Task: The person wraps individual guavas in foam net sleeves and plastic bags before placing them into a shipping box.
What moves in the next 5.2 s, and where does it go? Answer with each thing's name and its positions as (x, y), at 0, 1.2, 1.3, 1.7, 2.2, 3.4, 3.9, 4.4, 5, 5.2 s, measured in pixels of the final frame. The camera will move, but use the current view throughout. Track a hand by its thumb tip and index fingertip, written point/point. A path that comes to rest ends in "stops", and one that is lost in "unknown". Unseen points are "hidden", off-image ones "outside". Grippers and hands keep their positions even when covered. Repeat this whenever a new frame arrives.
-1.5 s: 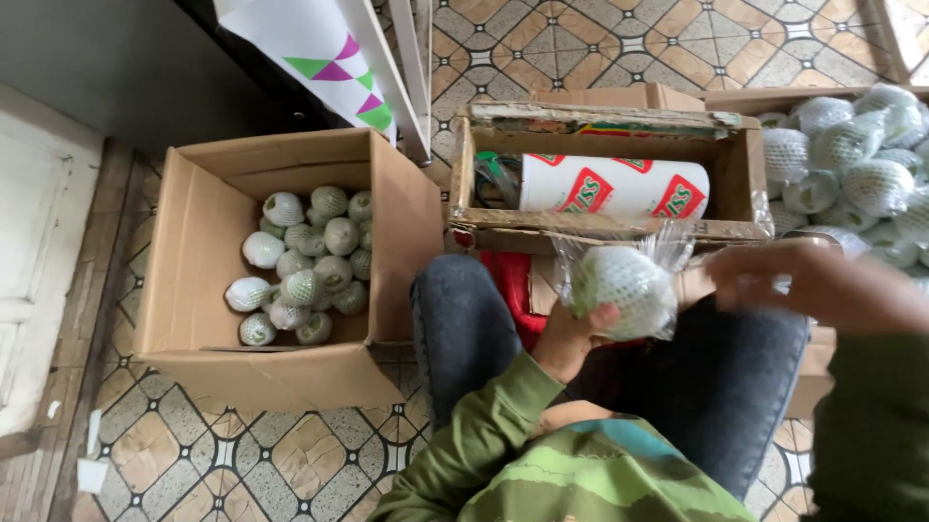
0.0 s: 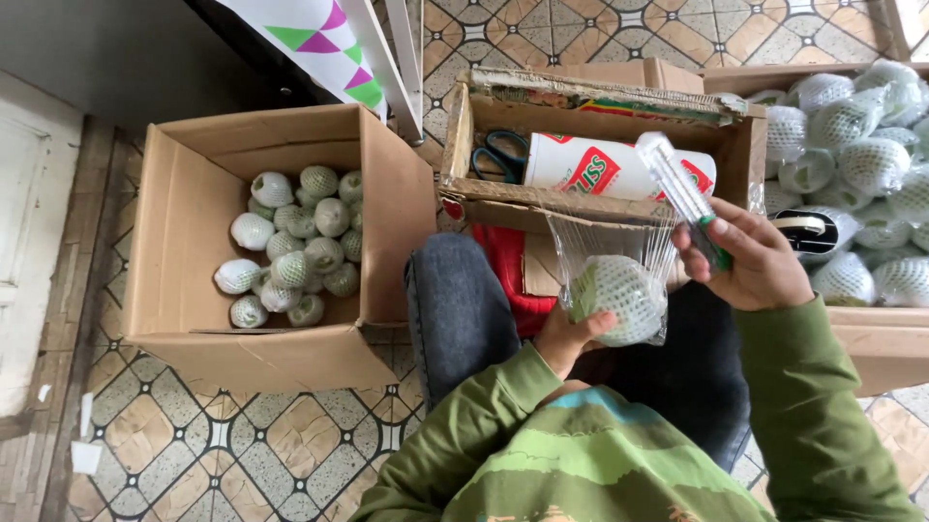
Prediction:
guava in foam net and plastic film: (617, 299) (599, 295) (600, 305) (613, 354) (589, 339) hidden hidden (556, 266) (639, 113) (632, 118)
green-handled utility knife: (684, 200) (798, 246) (836, 266) (806, 212) (650, 122) hidden hidden hidden hidden hidden
wooden dispenser box with plastic wrap roll: (602, 157) (602, 157) (602, 157) (602, 157) (602, 157) outside outside hidden hidden hidden
left hand: (612, 319)/(614, 292) (591, 314)/(587, 279) (593, 327)/(592, 283) (600, 386)/(595, 307) (574, 371)/(572, 301) unknown
right hand: (715, 226)/(679, 204) (829, 253)/(826, 233) (862, 277)/(853, 264) (825, 236)/(836, 273) (662, 132)/(651, 97) (843, 11)/outside outside outside (654, 122)/(662, 66) (611, 166)/(692, 73)

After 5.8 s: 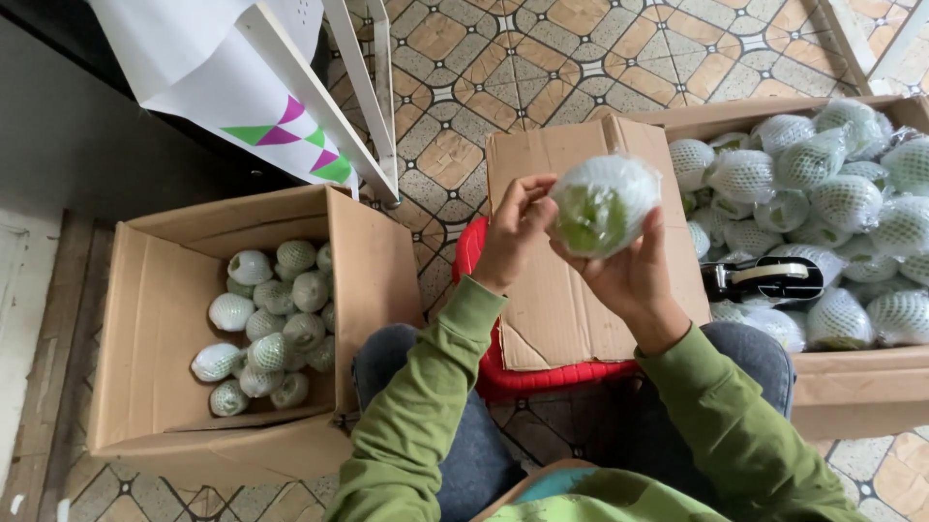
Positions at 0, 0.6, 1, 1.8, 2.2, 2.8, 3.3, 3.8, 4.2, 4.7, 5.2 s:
guava in foam net and plastic film: (601, 206) (593, 216) (588, 223) (588, 220) (585, 223) (590, 219) (593, 211) (588, 232) (584, 233) (583, 229) (598, 216)
left hand: (557, 207)/(552, 176) (574, 230)/(549, 176) (549, 216)/(549, 206) (551, 221)/(543, 224) (530, 214)/(524, 212) (553, 224)/(555, 220) (552, 221)/(554, 217) (546, 220)/(545, 193) (537, 206)/(538, 205) (516, 204)/(522, 212) (551, 229)/(566, 210)
right hand: (668, 205)/(595, 186) (651, 206)/(584, 201) (628, 214)/(574, 214) (625, 214)/(575, 207) (614, 222)/(570, 202) (639, 217)/(581, 207) (627, 227)/(590, 187) (621, 261)/(604, 179) (614, 275)/(604, 177) (614, 262)/(605, 174) (644, 224)/(595, 184)

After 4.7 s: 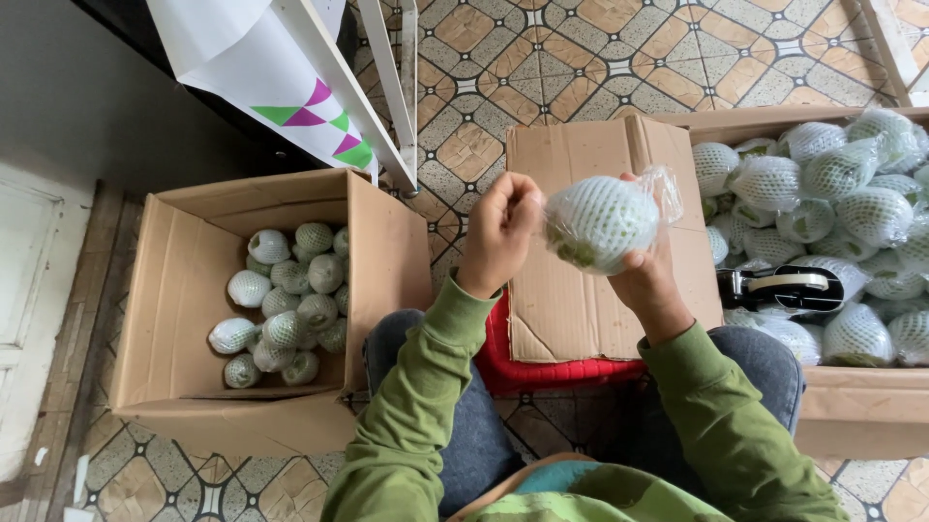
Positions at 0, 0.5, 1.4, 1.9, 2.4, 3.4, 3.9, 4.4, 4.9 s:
guava in foam net and plastic film: (601, 223) (617, 212) (614, 210) (608, 254) (583, 253) (579, 287) (577, 230) (579, 243) (584, 250)
left hand: (535, 195)/(541, 203) (568, 223)/(585, 203) (565, 217)/(587, 190) (569, 239)/(585, 237) (540, 222)/(552, 218) (551, 255)/(573, 250) (519, 205)/(539, 196) (526, 207)/(542, 202) (546, 229)/(561, 222)
right hand: (630, 258)/(627, 170) (664, 221)/(616, 179) (660, 209)/(603, 189) (681, 206)/(573, 214) (600, 316)/(606, 194) (660, 250)/(557, 227) (604, 292)/(649, 196) (604, 300)/(614, 199) (657, 222)/(616, 219)

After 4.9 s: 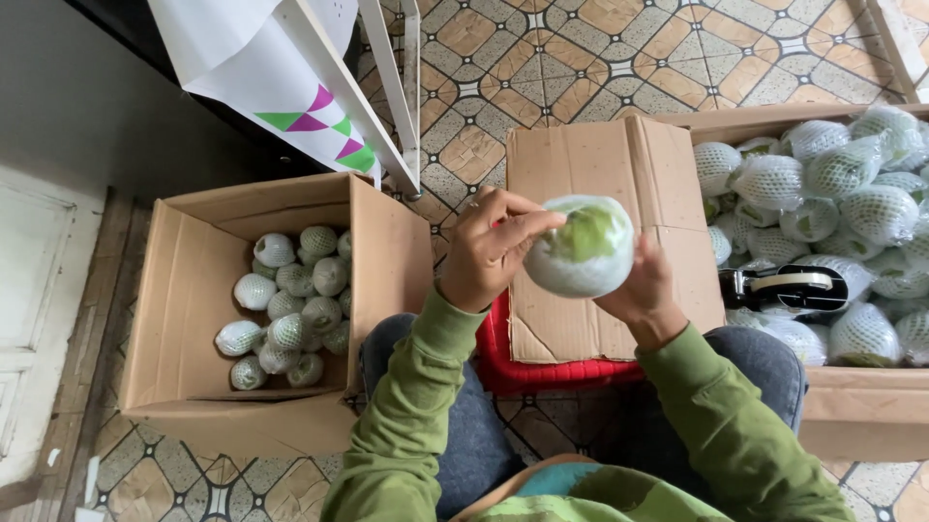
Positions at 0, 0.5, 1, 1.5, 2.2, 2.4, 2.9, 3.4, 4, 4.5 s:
guava in foam net and plastic film: (581, 246) (573, 268) (578, 238) (611, 230) (613, 250) (612, 248) (582, 231) (515, 199) (519, 176) (518, 187)
black tape dispenser: (785, 290) (785, 290) (785, 290) (785, 290) (785, 290) (785, 290) (785, 290) (793, 285) (615, 251) (551, 253)
left hand: (542, 226)/(557, 219) (540, 234)/(551, 231) (534, 220)/(546, 216) (576, 245)/(577, 230) (608, 303)/(589, 191) (614, 305)/(570, 197) (571, 256)/(563, 216) (495, 231)/(486, 170) (534, 210)/(479, 150) (541, 213)/(479, 163)
right hand: (653, 218)/(612, 216) (626, 224)/(594, 214) (638, 236)/(578, 213) (667, 239)/(598, 186) (649, 237)/(587, 213) (659, 223)/(599, 208) (806, 238)/(801, 210) (789, 302)/(792, 249) (682, 203)/(630, 165) (632, 175)/(608, 140)

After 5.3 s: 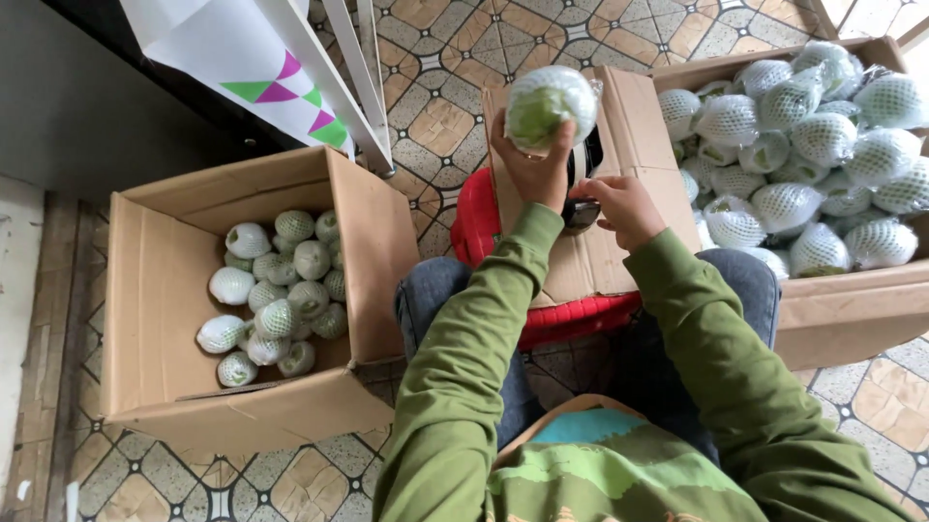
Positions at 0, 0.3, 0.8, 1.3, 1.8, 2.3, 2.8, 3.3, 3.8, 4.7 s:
guava in foam net and plastic film: (552, 109) (560, 108) (561, 109) (564, 111) (560, 106) (595, 111) (605, 108) (598, 112) (586, 108) (564, 102)
left hand: (574, 119)/(499, 106) (586, 122)/(506, 107) (586, 123)/(509, 110) (583, 128)/(519, 110) (569, 122)/(519, 106) (615, 144)/(548, 81) (608, 150)/(563, 80) (600, 130)/(557, 89) (564, 118)/(537, 85) (553, 115)/(530, 98)
right hand: (576, 184)/(574, 190) (581, 188)/(580, 193) (586, 190)/(582, 200) (582, 215)/(573, 230) (575, 241)/(567, 249) (626, 138)/(650, 168) (624, 130)/(655, 164) (623, 138)/(636, 179) (639, 154)/(654, 175) (583, 183)/(581, 191)

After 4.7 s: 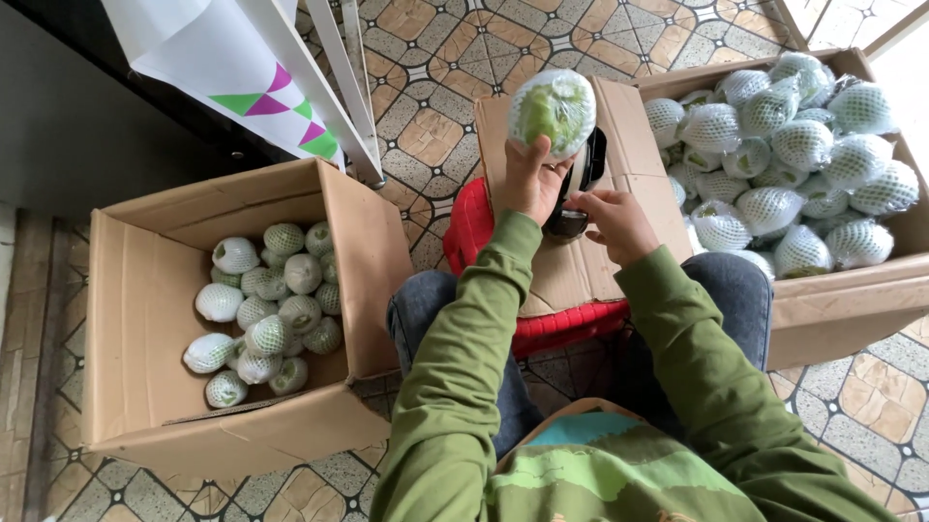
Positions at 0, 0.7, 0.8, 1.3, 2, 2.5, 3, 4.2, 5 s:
guava in foam net and plastic film: (553, 115) (542, 121) (551, 117) (564, 114) (558, 108) (591, 119) (590, 124) (574, 129) (600, 159)
left hand: (543, 127)/(520, 110) (556, 141)/(502, 133) (562, 140)/(506, 127) (574, 140)/(522, 124) (547, 147)/(525, 107) (569, 172)/(553, 104) (576, 175)/(552, 105) (550, 183)/(530, 103) (622, 226)/(577, 155)
right hand: (573, 193)/(571, 201) (574, 206)/(573, 216) (574, 210)/(573, 220) (572, 233)/(568, 246) (562, 266)/(558, 279) (643, 189)/(639, 218) (629, 128)/(630, 181) (652, 153)/(638, 140) (652, 176)/(604, 109)

